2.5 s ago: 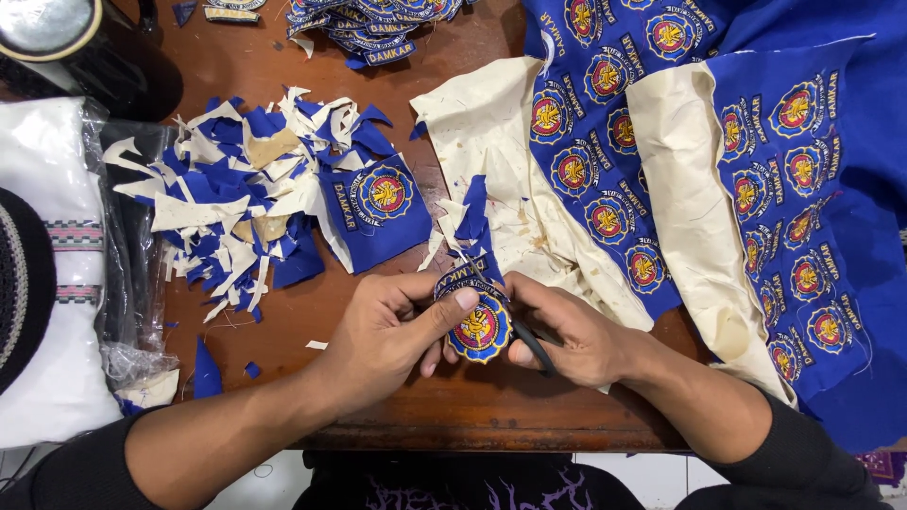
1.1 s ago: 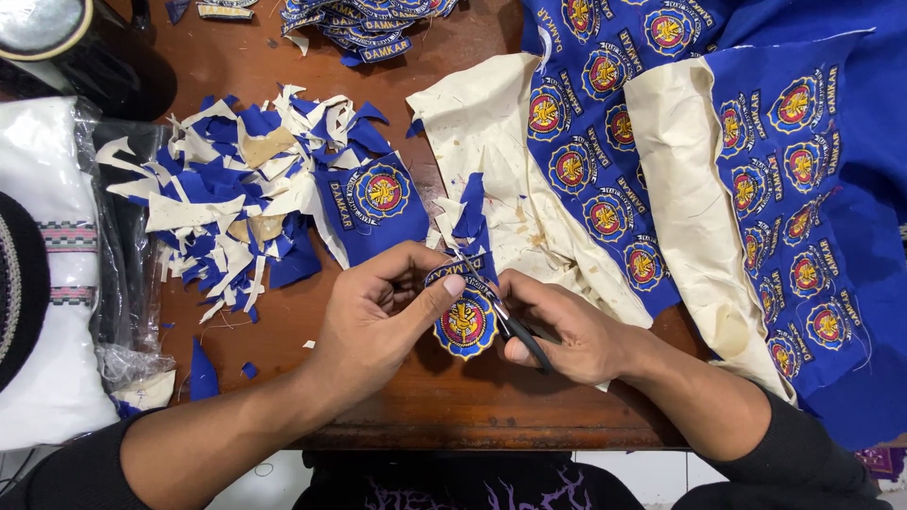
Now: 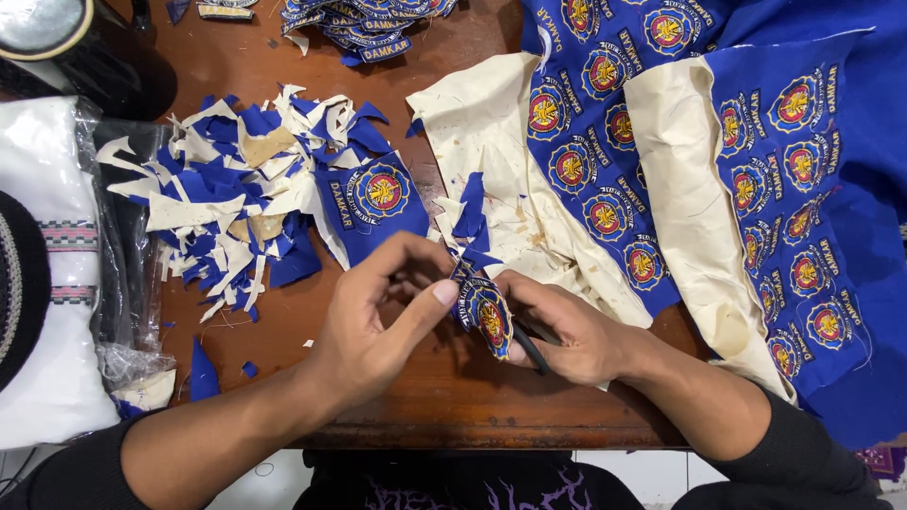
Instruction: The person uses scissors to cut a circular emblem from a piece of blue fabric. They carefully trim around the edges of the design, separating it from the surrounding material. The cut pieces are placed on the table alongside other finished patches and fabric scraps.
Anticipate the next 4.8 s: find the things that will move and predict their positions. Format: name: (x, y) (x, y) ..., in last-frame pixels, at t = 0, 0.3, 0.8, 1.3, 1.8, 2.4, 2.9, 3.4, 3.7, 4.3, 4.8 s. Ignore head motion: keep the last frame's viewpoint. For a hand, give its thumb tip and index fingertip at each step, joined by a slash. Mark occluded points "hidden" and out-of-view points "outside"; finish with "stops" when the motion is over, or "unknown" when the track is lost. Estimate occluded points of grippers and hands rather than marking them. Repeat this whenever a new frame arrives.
black-handled scissors: (516, 331) (478, 329) (489, 310) (491, 313) (499, 328) (498, 327) (498, 326) (497, 327) (496, 328) (514, 268) (498, 293)
round embroidered emblem patch: (485, 315) (450, 298) (448, 302) (449, 308) (448, 324) (448, 325) (450, 326) (450, 323) (453, 325) (458, 307) (459, 321)
left hand: (453, 296)/(453, 279) (481, 326)/(442, 268) (447, 280)/(446, 288) (450, 274)/(460, 284) (447, 276)/(457, 297) (448, 282)/(458, 305) (451, 282)/(460, 303) (446, 282)/(459, 300) (448, 282)/(460, 302) (462, 270)/(475, 252) (464, 294)/(446, 209)
right hand: (501, 346)/(481, 314) (482, 363)/(479, 313) (482, 339)/(482, 290) (485, 346)/(486, 292) (496, 349)/(476, 324) (494, 351)/(477, 326) (492, 352)/(475, 325) (490, 350)/(478, 325) (484, 351)/(476, 324) (505, 295)/(494, 265) (493, 315)/(491, 264)

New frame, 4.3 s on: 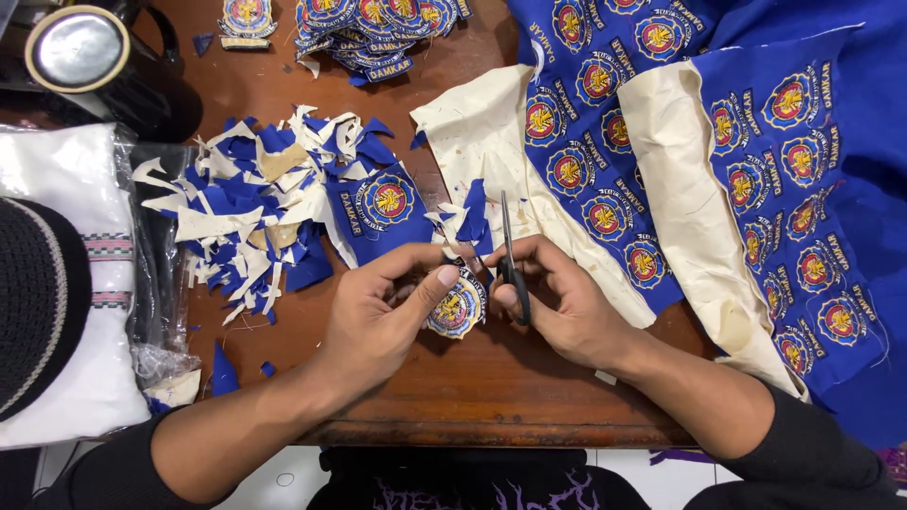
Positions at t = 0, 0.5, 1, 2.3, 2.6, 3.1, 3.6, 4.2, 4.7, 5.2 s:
black-handled scissors: (510, 266) (496, 291) (492, 368) (544, 247) (547, 243) (552, 229) (545, 238) (514, 258) (501, 290) (502, 298)
round embroidered emblem patch: (455, 302) (458, 316) (465, 319) (472, 257) (475, 271) (465, 266) (473, 268) (465, 266) (448, 257) (456, 272)
left hand: (458, 268)/(470, 250) (461, 290)/(442, 211) (444, 276)/(468, 330) (487, 245)/(492, 218) (485, 244)/(488, 234) (454, 224)/(449, 217) (467, 235)/(476, 219) (460, 218)/(449, 192) (442, 207)/(430, 193) (447, 228)/(437, 217)
right hand: (502, 291)/(492, 264) (491, 311)/(488, 263) (502, 349)/(497, 346) (513, 260)/(533, 218) (519, 255)/(537, 217) (527, 256)/(529, 212) (517, 258)/(514, 216) (507, 278)/(499, 240) (491, 315)/(490, 278) (493, 322)/(490, 284)

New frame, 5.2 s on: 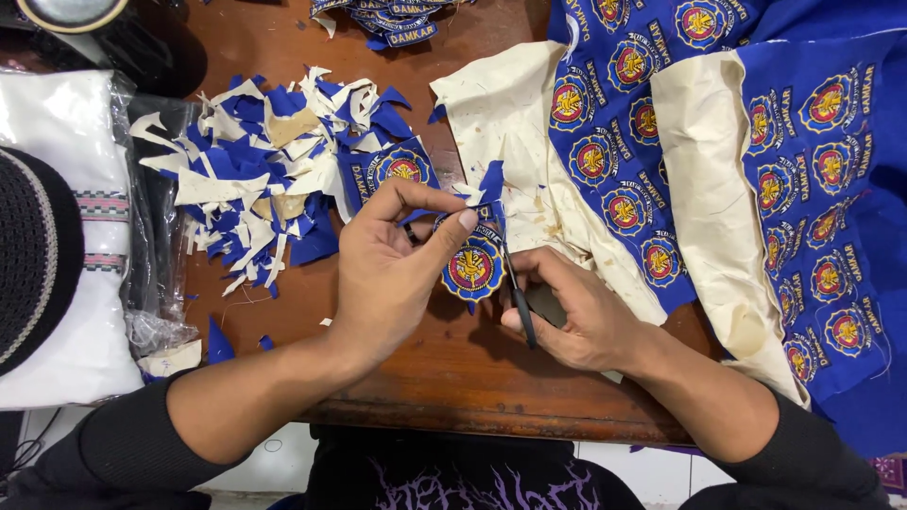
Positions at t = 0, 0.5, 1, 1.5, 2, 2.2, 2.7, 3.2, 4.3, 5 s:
black-handled scissors: (517, 293) (519, 293) (521, 296) (521, 298) (521, 295) (523, 296) (522, 295) (519, 288) (560, 235) (560, 240)
round embroidered emblem patch: (473, 264) (476, 274) (482, 279) (477, 280) (479, 284) (478, 286) (479, 286) (480, 286) (485, 262) (490, 241)
left hand: (467, 216)/(457, 204) (476, 226)/(465, 217) (491, 233)/(491, 235) (485, 238)/(486, 232) (490, 241)/(490, 235) (488, 237)/(488, 234) (490, 241)/(490, 235) (490, 240)/(490, 234) (508, 269)/(480, 202) (497, 236)/(463, 188)
right hand: (506, 317)/(505, 277) (509, 318)/(499, 280) (512, 316)/(502, 279) (512, 323)/(501, 290) (517, 324)/(503, 297) (519, 327)/(503, 305) (517, 326)/(504, 302) (513, 322)/(500, 298) (529, 256)/(546, 219) (530, 259)/(545, 222)

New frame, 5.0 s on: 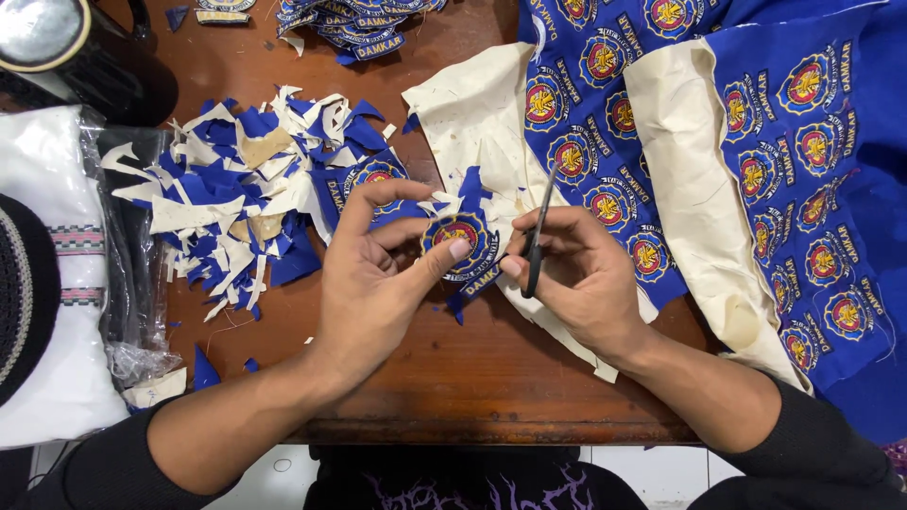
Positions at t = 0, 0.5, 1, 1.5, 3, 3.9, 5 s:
black-handled scissors: (536, 244) (517, 259) (529, 251) (535, 243) (503, 278) (504, 287) (528, 239)
round embroidered emblem patch: (461, 251) (475, 269) (488, 256) (491, 246) (458, 269) (459, 271) (451, 255)
left hand: (466, 245)/(429, 199) (482, 265)/(457, 217) (482, 268)/(460, 217) (453, 231)/(442, 213) (445, 234)/(448, 212) (429, 235)/(440, 227) (458, 239)/(451, 226)
right hand: (506, 265)/(519, 226) (494, 282)/(504, 236) (504, 269)/(518, 228) (509, 253)/(525, 213) (513, 304)/(513, 276) (513, 308)/(508, 287) (532, 250)/(527, 215)

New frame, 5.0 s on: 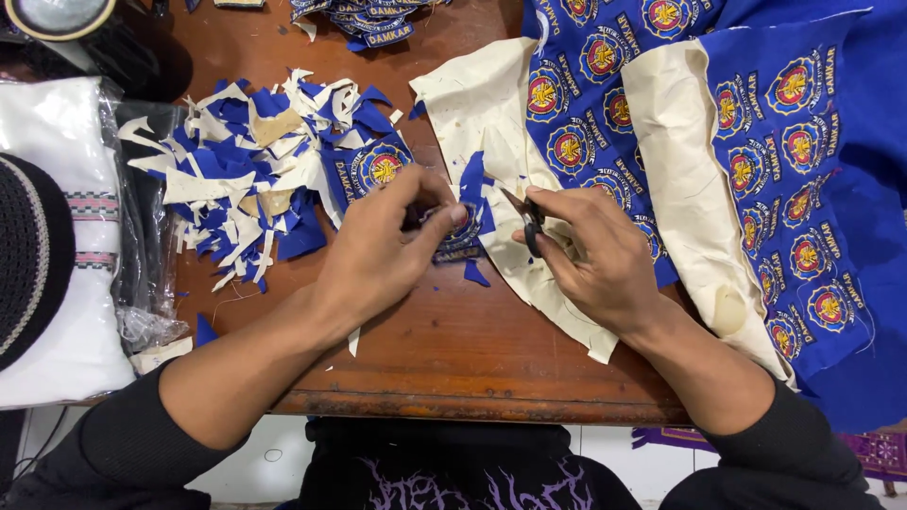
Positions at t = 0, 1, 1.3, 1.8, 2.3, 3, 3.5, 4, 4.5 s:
black-handled scissors: (527, 215) (509, 217) (513, 206) (507, 215) (510, 213) (521, 200) (520, 203) (512, 219) (526, 200)
round embroidered emblem patch: (453, 229) (444, 183) (439, 174) (450, 185) (448, 186) (452, 198) (453, 205) (454, 202) (451, 197)
left hand: (460, 215)/(455, 201) (451, 209)/(447, 145) (448, 201)/(432, 135) (462, 221)/(450, 153) (454, 215)/(448, 159) (446, 224)/(463, 166) (445, 231)/(471, 173) (445, 230)/(470, 174) (444, 225)/(461, 164)
right hand: (531, 227)/(527, 191) (513, 248)/(517, 194) (520, 228)/(503, 197) (513, 235)/(500, 209) (514, 238)/(506, 209) (544, 211)/(507, 200) (544, 210)/(507, 202) (540, 219)/(502, 215) (547, 206)/(512, 193)

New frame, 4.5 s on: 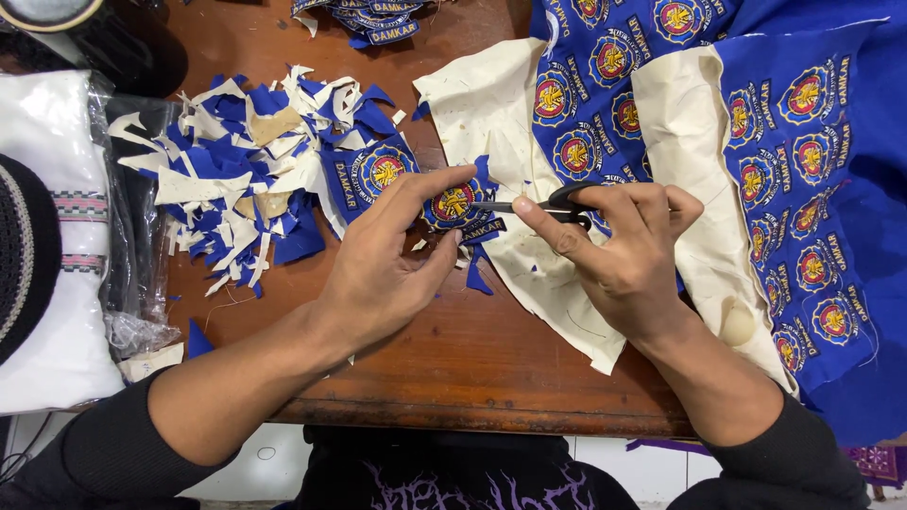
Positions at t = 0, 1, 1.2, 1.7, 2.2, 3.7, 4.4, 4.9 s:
black-handled scissors: (536, 208) (533, 208) (531, 208) (531, 212) (549, 209) (539, 246) (535, 260) (543, 249)
round embroidered emblem patch: (459, 205) (459, 207) (457, 207) (460, 211) (461, 206) (466, 291) (476, 294) (471, 297)
left hand: (450, 233)/(470, 171) (451, 233)/(471, 172) (451, 235)/(474, 175) (458, 237)/(476, 179) (469, 227)/(466, 170) (493, 266)/(502, 262) (501, 280)/(505, 271) (491, 268)/(497, 261)
right hand: (557, 216)/(521, 202) (553, 217)/(516, 204) (555, 219)/(516, 207) (557, 220)/(518, 209) (546, 229)/(554, 192) (513, 267)/(522, 221) (507, 280)/(517, 233) (512, 271)/(524, 224)

